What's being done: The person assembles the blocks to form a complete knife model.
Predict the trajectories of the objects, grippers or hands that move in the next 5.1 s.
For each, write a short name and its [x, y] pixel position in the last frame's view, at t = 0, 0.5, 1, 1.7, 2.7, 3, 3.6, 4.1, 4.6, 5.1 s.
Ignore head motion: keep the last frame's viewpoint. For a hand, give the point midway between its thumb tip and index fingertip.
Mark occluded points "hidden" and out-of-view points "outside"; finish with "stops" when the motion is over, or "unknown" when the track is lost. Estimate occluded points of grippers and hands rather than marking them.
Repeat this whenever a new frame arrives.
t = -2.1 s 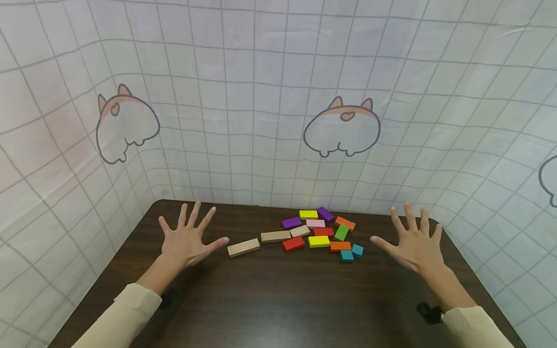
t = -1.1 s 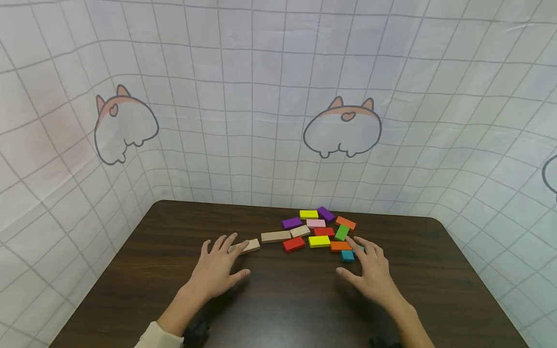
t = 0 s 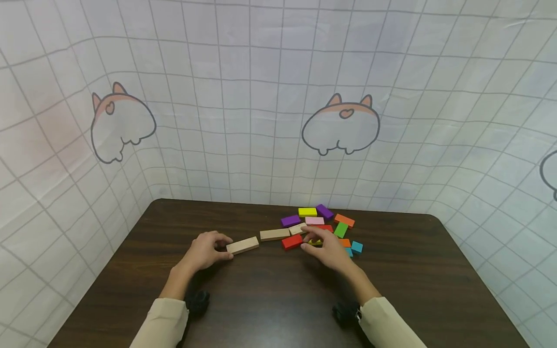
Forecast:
long plain wooden block: [274, 234] [274, 234] [274, 234] [274, 234] [278, 237] [285, 247] [290, 262] [290, 261] [287, 256] [282, 256]
right hand: [299, 234] [290, 225] [284, 226] [277, 230] [281, 236] [287, 244] [292, 258] [295, 258] [293, 254] [289, 252]

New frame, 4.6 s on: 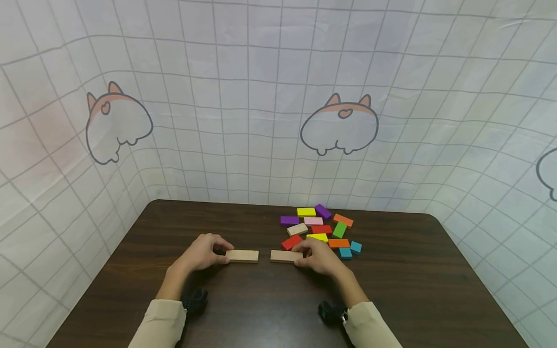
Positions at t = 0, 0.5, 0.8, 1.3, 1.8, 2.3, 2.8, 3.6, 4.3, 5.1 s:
right hand: [292, 254] [288, 253] [284, 253] [282, 254] [284, 253] [286, 253] [286, 253] [287, 253] [330, 229] [342, 237]

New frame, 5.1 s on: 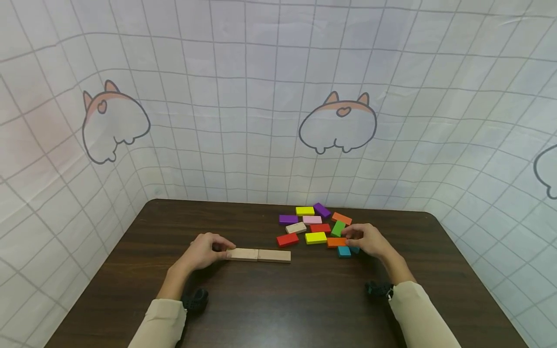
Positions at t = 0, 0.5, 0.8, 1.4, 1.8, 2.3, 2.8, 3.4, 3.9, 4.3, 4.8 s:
orange block: [337, 243] [337, 243] [337, 243] [336, 240] [335, 240] [325, 254] [317, 265] [314, 262] [311, 261] [307, 258] [303, 257]
right hand: [340, 236] [341, 237] [339, 237] [338, 237] [335, 238] [326, 251] [317, 262] [315, 259] [313, 258] [309, 254] [305, 253]

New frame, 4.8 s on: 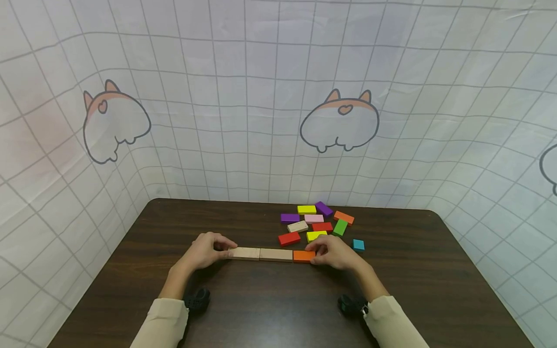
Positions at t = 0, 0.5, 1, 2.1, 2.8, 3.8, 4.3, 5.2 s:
right hand: [307, 252] [306, 253] [308, 252] [309, 253] [323, 233] [321, 233] stops

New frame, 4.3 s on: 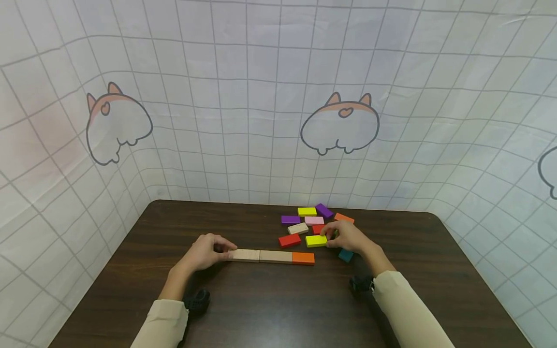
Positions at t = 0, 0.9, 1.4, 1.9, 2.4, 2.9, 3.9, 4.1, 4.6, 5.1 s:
yellow block: [316, 241] [316, 240] [322, 245] [329, 256] [331, 267] [330, 262] [325, 259] stops
right hand: [321, 237] [320, 238] [326, 243] [333, 254] [335, 264] [334, 260] [329, 257] stops

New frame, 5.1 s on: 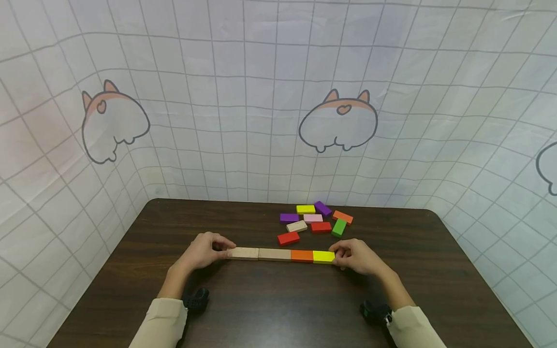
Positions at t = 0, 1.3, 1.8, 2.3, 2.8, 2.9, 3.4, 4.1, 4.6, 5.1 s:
red block: [321, 226] [321, 226] [320, 227] [319, 229] [319, 230] [322, 231] [337, 241] [356, 261] [354, 264] [350, 262]
right hand: [328, 253] [327, 221] [323, 224] [321, 228] [323, 229] [325, 230] [340, 240] [358, 258] [356, 261] [350, 257]

